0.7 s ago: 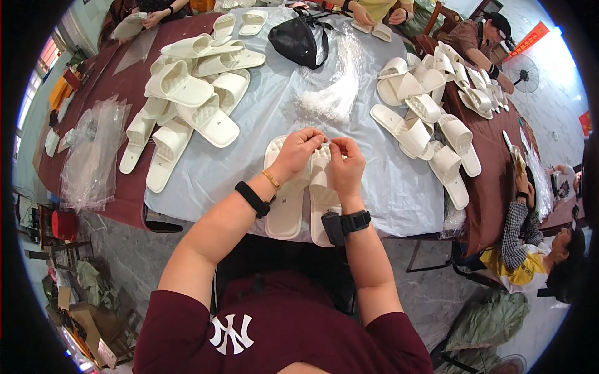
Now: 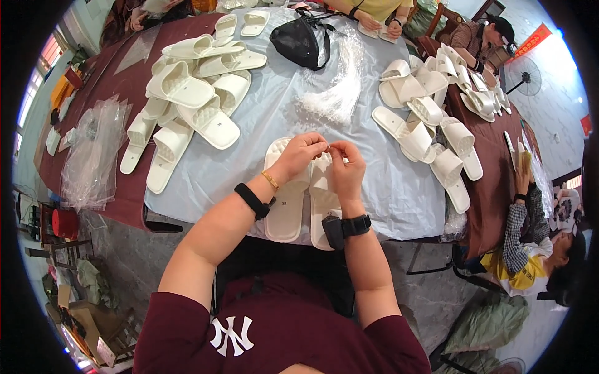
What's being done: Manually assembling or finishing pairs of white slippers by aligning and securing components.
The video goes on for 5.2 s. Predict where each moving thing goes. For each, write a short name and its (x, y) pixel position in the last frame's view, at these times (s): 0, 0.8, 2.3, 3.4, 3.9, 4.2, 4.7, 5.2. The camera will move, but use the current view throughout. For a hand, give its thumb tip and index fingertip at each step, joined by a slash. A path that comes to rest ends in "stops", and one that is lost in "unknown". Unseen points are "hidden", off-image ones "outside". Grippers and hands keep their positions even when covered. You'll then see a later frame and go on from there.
white slipper: (285, 194) (285, 194) (285, 194) (226, 133) (178, 87) (190, 91) stops
white slipper: (324, 198) (324, 198) (324, 198) (262, 165) (242, 107) stops
white slipper: (461, 147) (461, 147) (461, 147) (461, 147) (461, 147) (461, 147) (465, 154) (290, 193)
white slipper: (451, 179) (451, 179) (451, 179) (451, 179) (451, 179) (451, 174) (442, 179) (320, 198)
left hand: (325, 144)/(326, 150) (327, 148)/(326, 149) (329, 147)/(321, 145) (238, 148)/(238, 135) (185, 137)/(177, 114) (205, 159)/(199, 138) (265, 192)/(265, 173) (266, 179)/(257, 167)
right hand: (332, 148)/(333, 145) (332, 150)/(331, 148) (337, 152)/(338, 151) (360, 178)/(352, 177) (434, 174)/(438, 167) (448, 167)/(447, 164) (473, 172)/(475, 162) (338, 194)/(338, 177)

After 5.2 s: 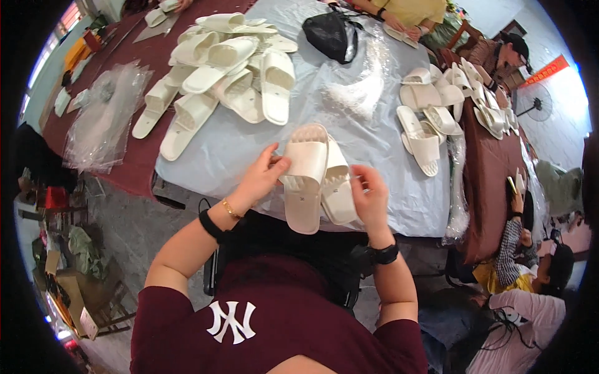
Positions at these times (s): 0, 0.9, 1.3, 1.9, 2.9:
left hand: (285, 158)/(275, 147) (303, 170)/(296, 143) (301, 178)/(301, 147) (285, 195)/(285, 172) (310, 195)/(314, 182)
right hand: (353, 183)/(354, 166) (361, 177)/(367, 169) (375, 167)/(372, 153) (358, 134)/(348, 123) (348, 173)/(343, 164)

